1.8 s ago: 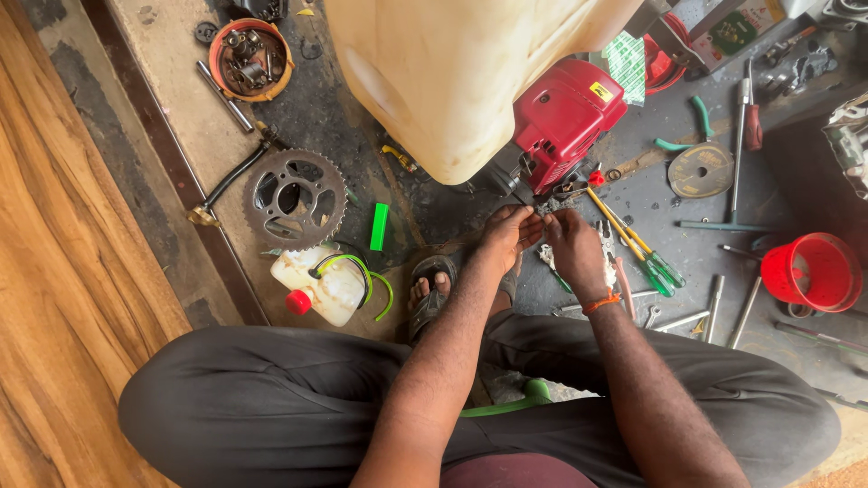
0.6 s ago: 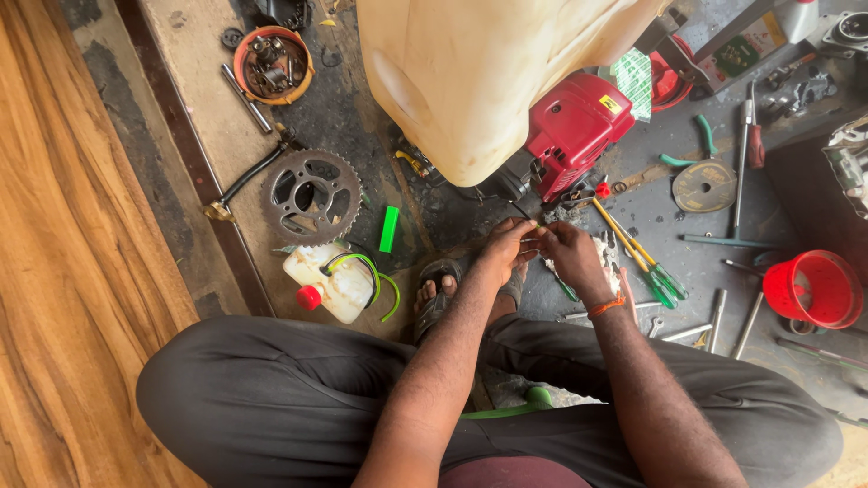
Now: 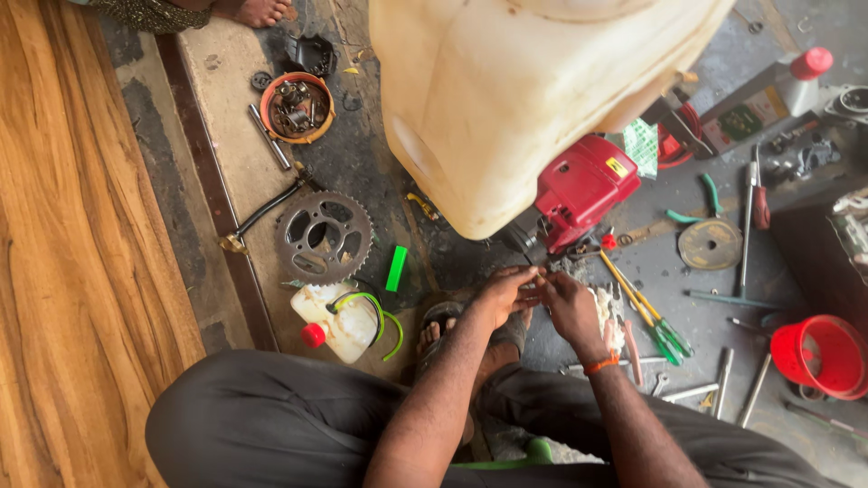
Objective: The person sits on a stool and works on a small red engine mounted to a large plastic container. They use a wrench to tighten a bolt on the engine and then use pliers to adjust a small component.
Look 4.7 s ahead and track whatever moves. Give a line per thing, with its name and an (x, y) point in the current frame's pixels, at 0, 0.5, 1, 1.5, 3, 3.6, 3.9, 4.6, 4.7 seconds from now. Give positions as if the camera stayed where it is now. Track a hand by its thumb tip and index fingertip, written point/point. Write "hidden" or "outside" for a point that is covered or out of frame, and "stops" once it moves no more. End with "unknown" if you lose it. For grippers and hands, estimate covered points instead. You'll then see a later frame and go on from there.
pliers with pink handles: (631, 344) (631, 344) (631, 344) (631, 344) (630, 322) (653, 378) (656, 377) (656, 369) (656, 368)
small yellow-green tube piece: (541, 272) (541, 273) (538, 280) hidden (601, 306) (652, 337) (662, 343) stops
left hand: (534, 271)/(543, 274) (534, 271)/(540, 274) (529, 274)/(532, 278) (528, 267)/(532, 269) (592, 306)/(597, 300) (640, 340)/(642, 325) (651, 352)/(656, 338) (659, 356)/(663, 342) (657, 352)/(663, 339)
right hand: (541, 281)/(542, 286) (557, 269)/(539, 284) (546, 283)/(537, 295) (557, 298)/(547, 305) (627, 317)/(616, 314) (625, 408)/(595, 364) (622, 413)/(605, 364) (617, 397)/(617, 389) (613, 399)/(637, 386)

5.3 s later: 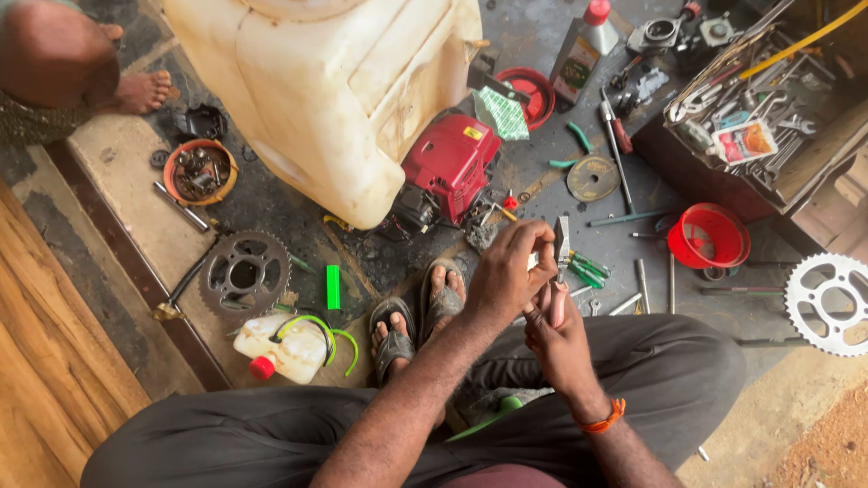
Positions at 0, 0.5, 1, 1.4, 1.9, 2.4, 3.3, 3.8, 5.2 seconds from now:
pliers with pink handles: (559, 274) (558, 243) (571, 266) stops
small yellow-green tube piece: (520, 241) (516, 239) (502, 252) (485, 265) (495, 229) (483, 226) (477, 226) (471, 223) (404, 230)
left hand: (547, 250)/(542, 232) (511, 239)/(518, 240) (493, 245)/(501, 256) (479, 259)/(484, 272) (457, 219)/(464, 221) (466, 223)/(466, 224) (459, 222)/(460, 224) (460, 223)/(461, 224) (401, 226)/(409, 226)
right hand: (525, 305)/(534, 305) (548, 262)/(559, 257) (529, 255)/(531, 243) (482, 270)/(483, 265) (494, 230)/(498, 227) (487, 229)/(489, 223) (482, 231)/(484, 224) (478, 232)/(481, 225) (467, 245)/(463, 255)

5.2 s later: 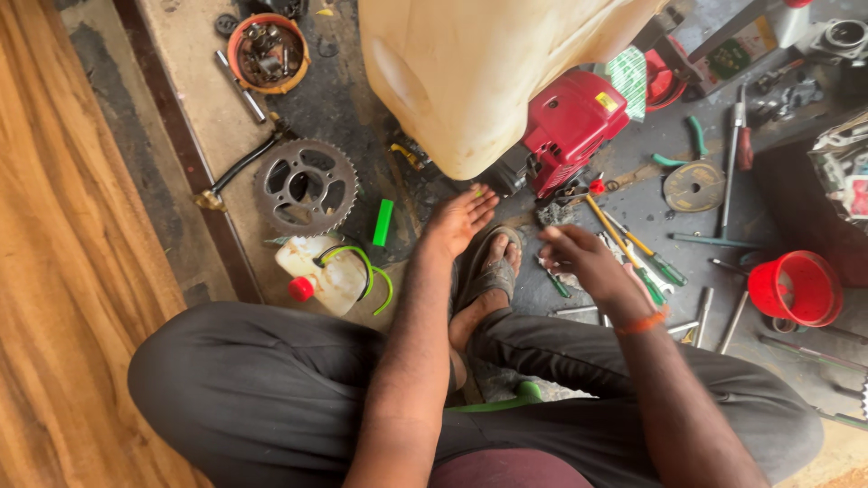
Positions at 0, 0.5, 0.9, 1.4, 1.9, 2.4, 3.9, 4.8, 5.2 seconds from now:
left hand: (476, 189)/(483, 191) (480, 198)/(497, 197) (457, 173)/(464, 173) (462, 167)/(464, 157) (467, 146)/(469, 134) (467, 136)/(468, 121) (464, 155)/(467, 147) (473, 169)/(468, 163) (471, 172)/(469, 166)
right hand: (554, 234)/(541, 242) (575, 228)/(561, 237) (575, 232)/(561, 241) (562, 234)/(552, 241) (556, 236)/(549, 244) (559, 229)/(552, 237) (555, 233)/(549, 241) stops

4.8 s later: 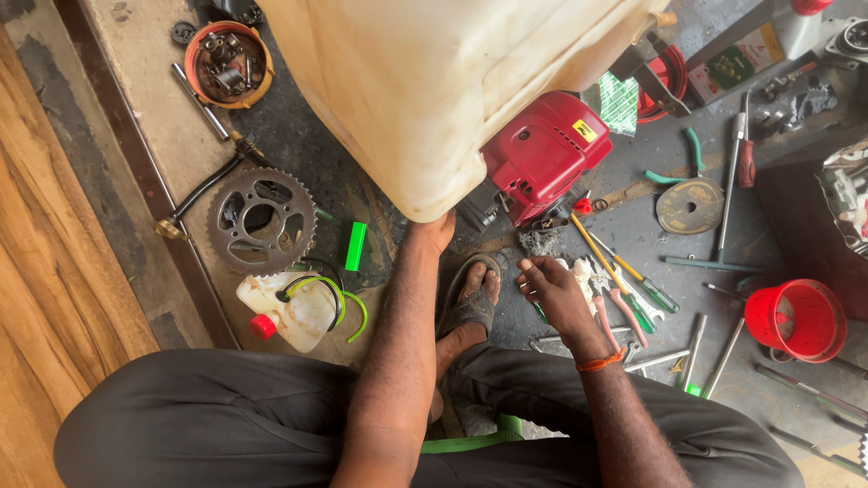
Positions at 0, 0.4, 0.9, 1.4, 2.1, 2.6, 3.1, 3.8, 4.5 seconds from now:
left hand: (445, 185)/(441, 177) (444, 188)/(443, 179) (453, 198)/(446, 186) (475, 241)/(443, 205) (491, 234)/(467, 196) (497, 233)/(451, 186) (512, 222)/(477, 193) (509, 224)/(443, 186) (517, 223)/(453, 186)
right hand: (524, 264)/(521, 267) (524, 265)/(520, 268) (560, 249)/(554, 244) (505, 223)/(501, 199) (496, 223)/(490, 193) (508, 222)/(493, 216) (503, 214)/(496, 190) (496, 213)/(493, 202) (496, 235)/(493, 218)

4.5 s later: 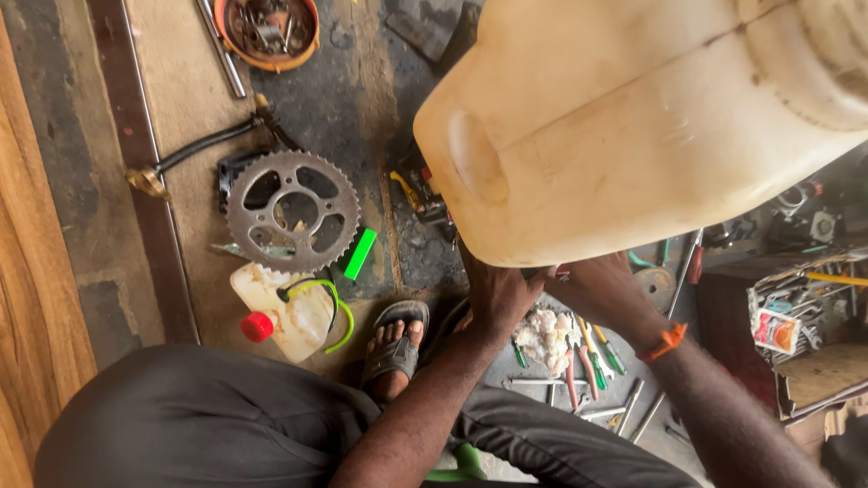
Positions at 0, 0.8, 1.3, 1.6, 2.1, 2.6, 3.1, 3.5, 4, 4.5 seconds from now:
left hand: (559, 268)/(508, 212) (544, 256)/(534, 230) (555, 256)/(530, 224) (563, 258)/(529, 222) (566, 260)/(519, 218) (567, 259)/(522, 219) (567, 260)/(519, 224) (571, 258)/(531, 225) (571, 260)/(526, 218) (573, 263)/(523, 215)
right hand: (554, 278)/(551, 260) (530, 264)/(546, 225) (530, 260)/(557, 214) (531, 256)/(558, 208) (571, 267)/(574, 232) (576, 267)/(575, 243) (560, 267)/(566, 221) (555, 269)/(558, 232) (559, 274)/(561, 241) (562, 287)/(564, 245)

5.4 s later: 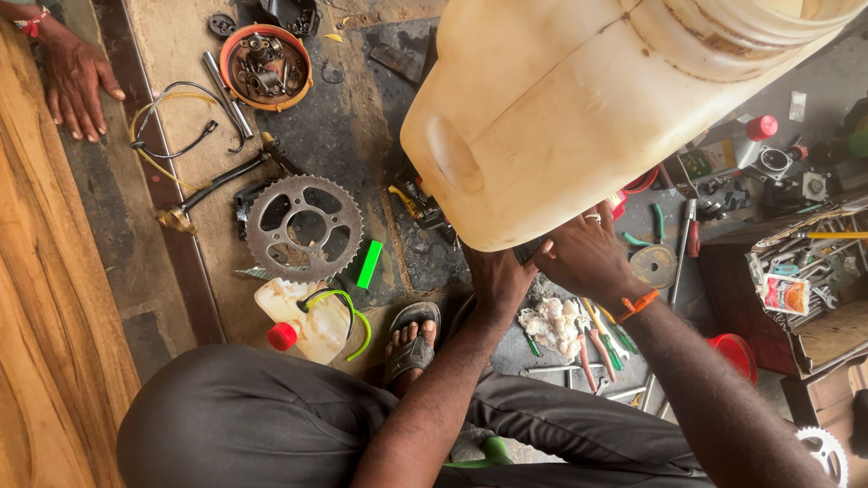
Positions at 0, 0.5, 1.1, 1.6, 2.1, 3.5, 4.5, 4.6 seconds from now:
left hand: (550, 243)/(502, 210) (540, 263)/(492, 219) (409, 190)/(405, 196) (409, 192)/(394, 186) (396, 184)/(395, 189) (379, 193)/(377, 189) (382, 180)/(376, 174) (371, 173)/(370, 174)
right hand: (543, 254)/(534, 226) (542, 247)/(537, 211) (547, 235)/(542, 226) (543, 229)/(538, 220) (649, 304)/(651, 272) (723, 450)/(727, 456) (724, 438)/(727, 442) (723, 436)/(725, 439)

